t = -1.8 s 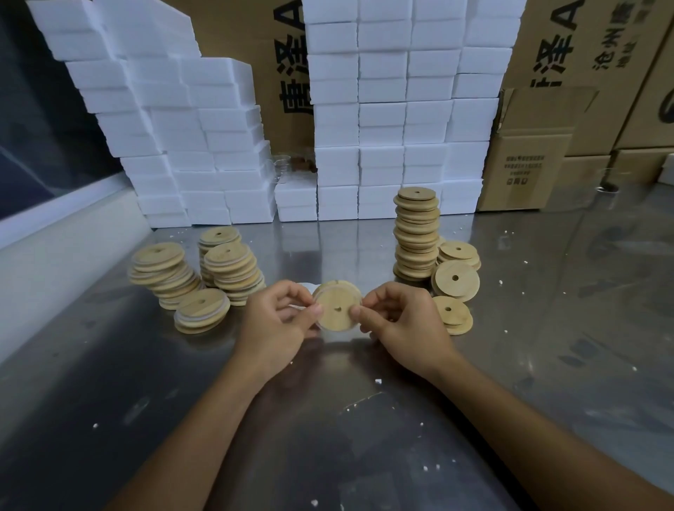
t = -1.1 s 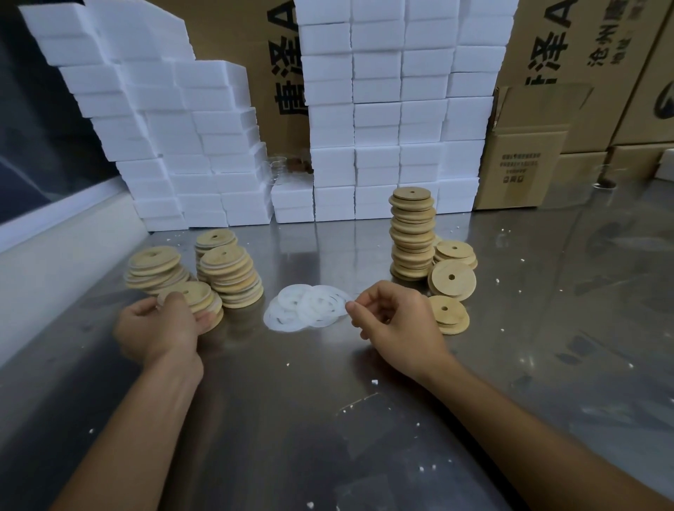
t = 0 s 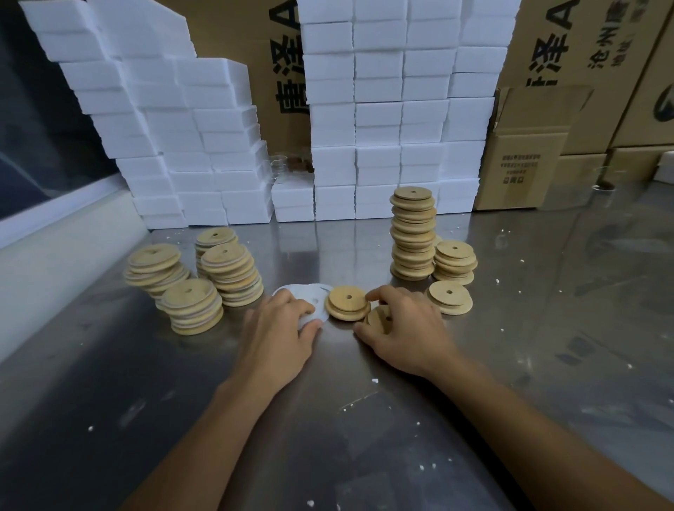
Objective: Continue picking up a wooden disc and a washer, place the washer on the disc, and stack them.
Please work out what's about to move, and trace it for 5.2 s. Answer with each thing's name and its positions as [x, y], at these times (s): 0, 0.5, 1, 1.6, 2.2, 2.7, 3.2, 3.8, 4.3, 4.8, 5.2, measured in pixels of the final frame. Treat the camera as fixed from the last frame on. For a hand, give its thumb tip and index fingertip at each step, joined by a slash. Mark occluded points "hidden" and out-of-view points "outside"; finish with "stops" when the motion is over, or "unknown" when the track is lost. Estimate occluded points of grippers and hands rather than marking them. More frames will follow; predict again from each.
wooden disc with center hole: [381, 319] [383, 321] [346, 341] [356, 340] [368, 303] [354, 313] [351, 317] [333, 313] stops
translucent white ring washer: hidden hidden hidden [313, 282] [317, 286] [346, 311] [346, 319] [332, 313] stops
left hand: [318, 313]/[314, 301] [307, 312]/[302, 312] [299, 311]/[296, 316] [288, 283]/[291, 289] [301, 285]/[303, 282] [326, 302]/[327, 303] [333, 308]/[328, 312] [310, 300]/[312, 299] [307, 303]/[309, 306] [307, 301]/[310, 303] [307, 306]/[309, 307]
right hand: [353, 323]/[365, 293] [352, 325]/[373, 298] [315, 357]/[326, 319] [327, 361]/[347, 311] [355, 309]/[357, 283] [343, 297]/[340, 290] [352, 289]/[354, 294] [349, 299]/[348, 302] [351, 299]/[351, 302] [350, 298]/[350, 302] [353, 303]/[355, 309]

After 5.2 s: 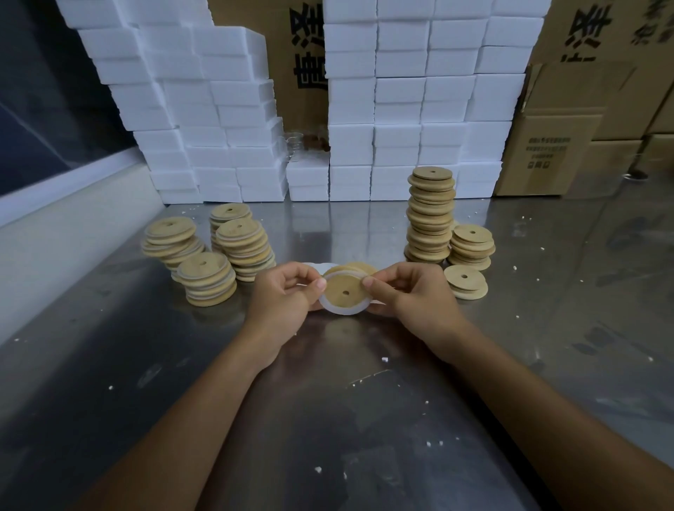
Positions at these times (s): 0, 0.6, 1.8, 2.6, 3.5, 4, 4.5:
left hand: [319, 284]/[321, 285] [321, 282]/[321, 280] [322, 280]/[324, 280] [341, 278]/[341, 277] [334, 283]/[334, 283] [347, 281]/[348, 280] [339, 284]/[343, 282]
right hand: [366, 283]/[367, 288] [363, 292]/[364, 292] [362, 289]/[360, 288] [364, 280]/[361, 280] [365, 281]/[367, 281] [360, 285]/[357, 280] [362, 284]/[357, 281]

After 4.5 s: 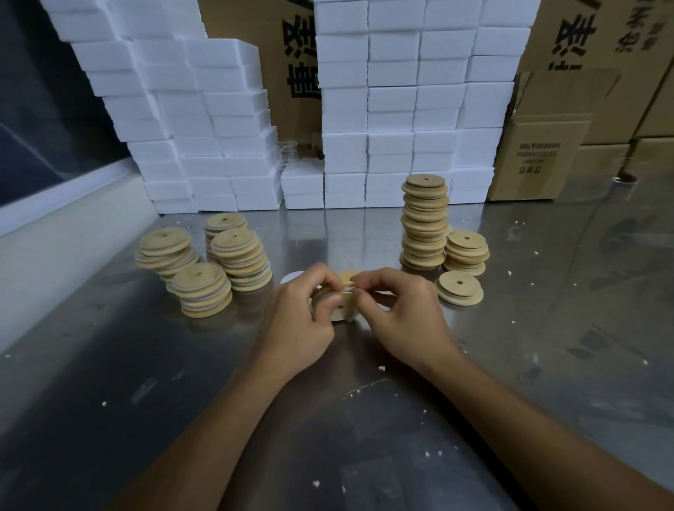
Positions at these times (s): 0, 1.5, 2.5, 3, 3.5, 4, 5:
wooden disc with center hole: [342, 305] [335, 301] [337, 293] [352, 308] [349, 307] [349, 300] [194, 246]
translucent white ring washer: [342, 306] [336, 300] [337, 292] [352, 307] [349, 306] [349, 300] [194, 248]
left hand: [335, 292]/[339, 291] [333, 296]/[340, 277] [327, 287]/[322, 281] [346, 289]/[352, 284] [333, 289]/[331, 295] [327, 294]/[325, 297] [176, 260]/[176, 252]
right hand: [358, 293]/[353, 290] [354, 295]/[355, 298] [351, 300]/[360, 290] [354, 292]/[354, 286] [352, 298]/[365, 291] [353, 299]/[371, 299] [371, 274]/[373, 292]

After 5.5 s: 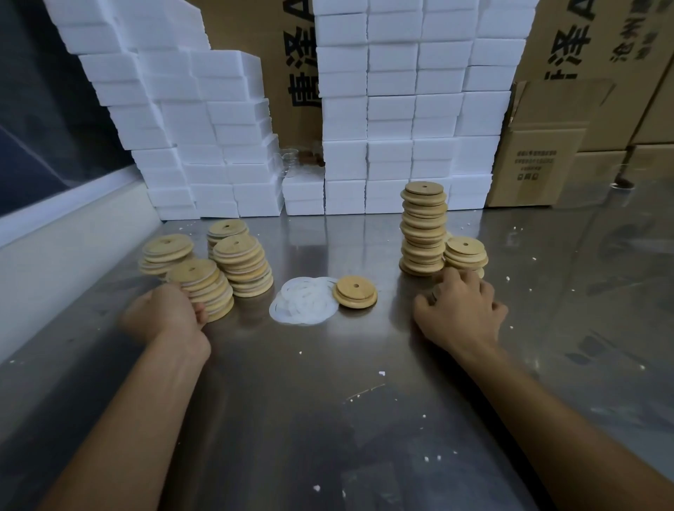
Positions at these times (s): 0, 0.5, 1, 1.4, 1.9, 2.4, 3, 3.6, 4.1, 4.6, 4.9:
pale wooden disc with center hole: [429, 298] [403, 302] [393, 300] [384, 286] [358, 300] [358, 302] [351, 306] [348, 308] [345, 308] stops
translucent white ring washer: hidden hidden hidden [326, 289] [354, 306] [352, 307] [351, 309] [348, 309] [345, 309] stops
left hand: [175, 290]/[179, 287] [320, 309]/[314, 296] [309, 297]/[309, 300] [301, 267]/[320, 275] [328, 279]/[344, 277] [340, 294]/[339, 292] [336, 289]/[339, 291] [333, 292]/[338, 293] [329, 292]/[331, 294] [319, 295]/[319, 299] [340, 288]/[339, 295]
right hand: [423, 295]/[437, 286] [386, 301]/[412, 287] [367, 310]/[396, 278] [370, 293]/[377, 263] [365, 281]/[358, 297] [355, 293]/[359, 281] [366, 287]/[365, 294] [364, 289]/[366, 296] [362, 295]/[364, 299] [363, 297]/[366, 302] [358, 297]/[357, 296]

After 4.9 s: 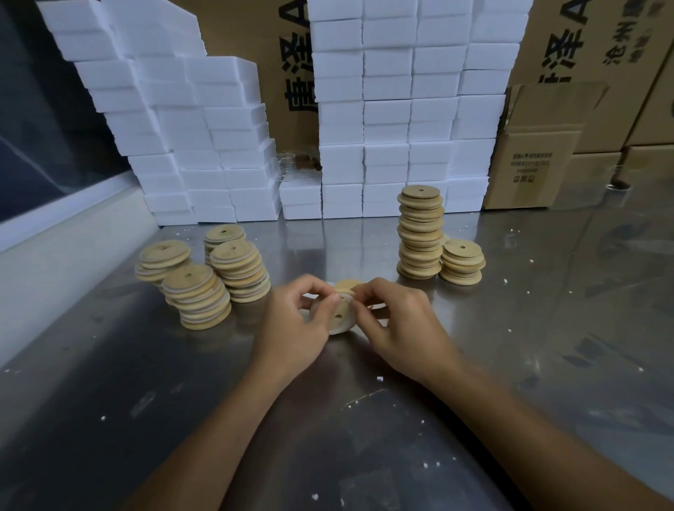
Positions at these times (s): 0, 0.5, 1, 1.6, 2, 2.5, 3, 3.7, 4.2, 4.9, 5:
left hand: [337, 293]/[336, 300] [331, 303]/[336, 306] [330, 299]/[335, 301] [333, 296]/[332, 295] [343, 298]/[334, 286] [338, 292]/[340, 292] [331, 294]/[332, 299] [327, 297]/[331, 299] [333, 304]/[330, 304] [323, 303]/[321, 301] [324, 303]/[321, 301]
right hand: [356, 302]/[355, 301] [359, 313]/[358, 312] [361, 301]/[360, 304] [367, 297]/[365, 301] [362, 302]/[361, 304] [357, 301]/[353, 300] [360, 300]/[353, 298] [362, 300]/[360, 302] [363, 299]/[359, 300] [360, 303]/[358, 311] [362, 306]/[360, 314]

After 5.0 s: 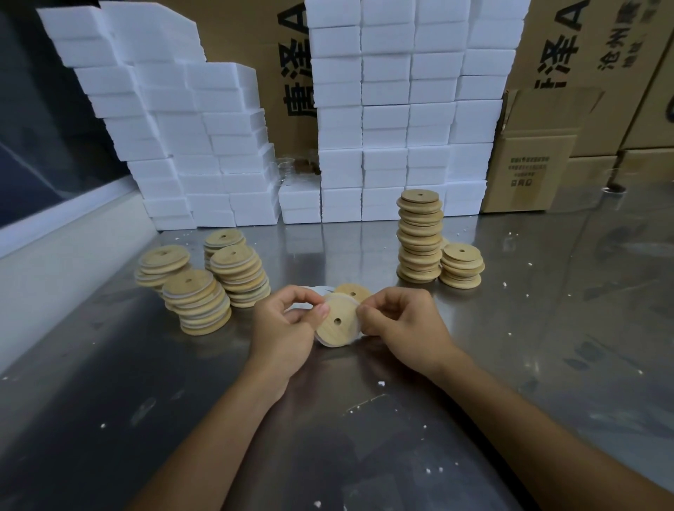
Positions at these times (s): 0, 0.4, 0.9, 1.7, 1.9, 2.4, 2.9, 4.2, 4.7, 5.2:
pale wooden disc with center hole: [337, 320] [333, 321] [336, 319] [341, 323] [338, 323] [337, 322] [337, 323] [350, 301] [343, 293] [173, 254]
translucent white ring washer: [338, 321] [335, 322] [338, 321] [341, 321] [338, 321] [337, 321] [337, 322] [350, 300] [343, 292] [173, 254]
left hand: [324, 308]/[322, 306] [319, 309]/[320, 305] [322, 308]/[319, 305] [338, 313]/[338, 302] [336, 314]/[339, 303] [336, 313]/[333, 302] [334, 314]/[331, 303] [328, 304]/[325, 310] [319, 293]/[315, 300] [164, 264]/[172, 269]
right hand: [363, 310]/[361, 318] [358, 315]/[357, 320] [364, 322]/[362, 324] [358, 303]/[353, 305] [357, 302]/[353, 304] [353, 304]/[355, 310] [357, 303]/[360, 312] [361, 302]/[372, 296] [356, 298]/[363, 282] [371, 292]/[370, 294]

